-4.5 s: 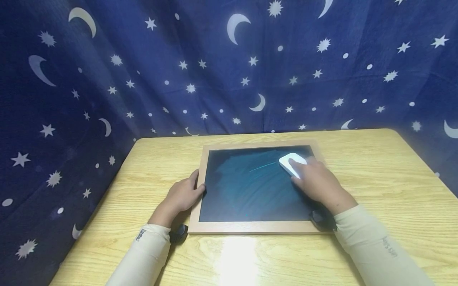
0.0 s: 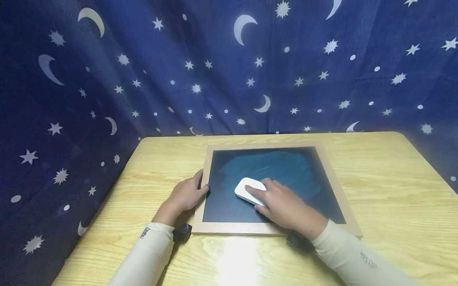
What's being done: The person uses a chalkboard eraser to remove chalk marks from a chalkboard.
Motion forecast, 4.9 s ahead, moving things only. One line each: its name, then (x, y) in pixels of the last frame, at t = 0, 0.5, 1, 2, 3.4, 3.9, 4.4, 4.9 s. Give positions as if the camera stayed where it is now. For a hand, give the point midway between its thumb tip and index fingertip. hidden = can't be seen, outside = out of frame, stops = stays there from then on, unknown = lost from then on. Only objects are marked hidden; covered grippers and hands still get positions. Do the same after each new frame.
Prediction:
white chalkboard eraser: (253, 191) (286, 164) (296, 160) (247, 198) (275, 178) (298, 167) (301, 164) (333, 160)
right hand: (251, 198) (285, 167) (294, 163) (245, 205) (274, 182) (297, 170) (302, 165) (332, 158)

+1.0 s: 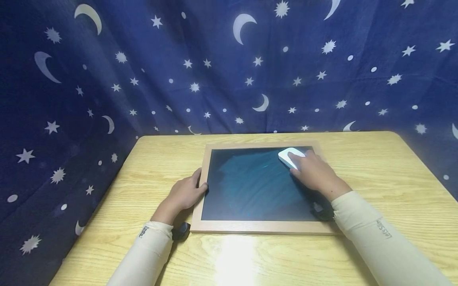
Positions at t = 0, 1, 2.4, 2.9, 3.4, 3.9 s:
white chalkboard eraser: (294, 159) (246, 197) (274, 177) (296, 166) (299, 163) (330, 159)
right hand: (292, 162) (244, 204) (273, 181) (295, 169) (300, 164) (330, 158)

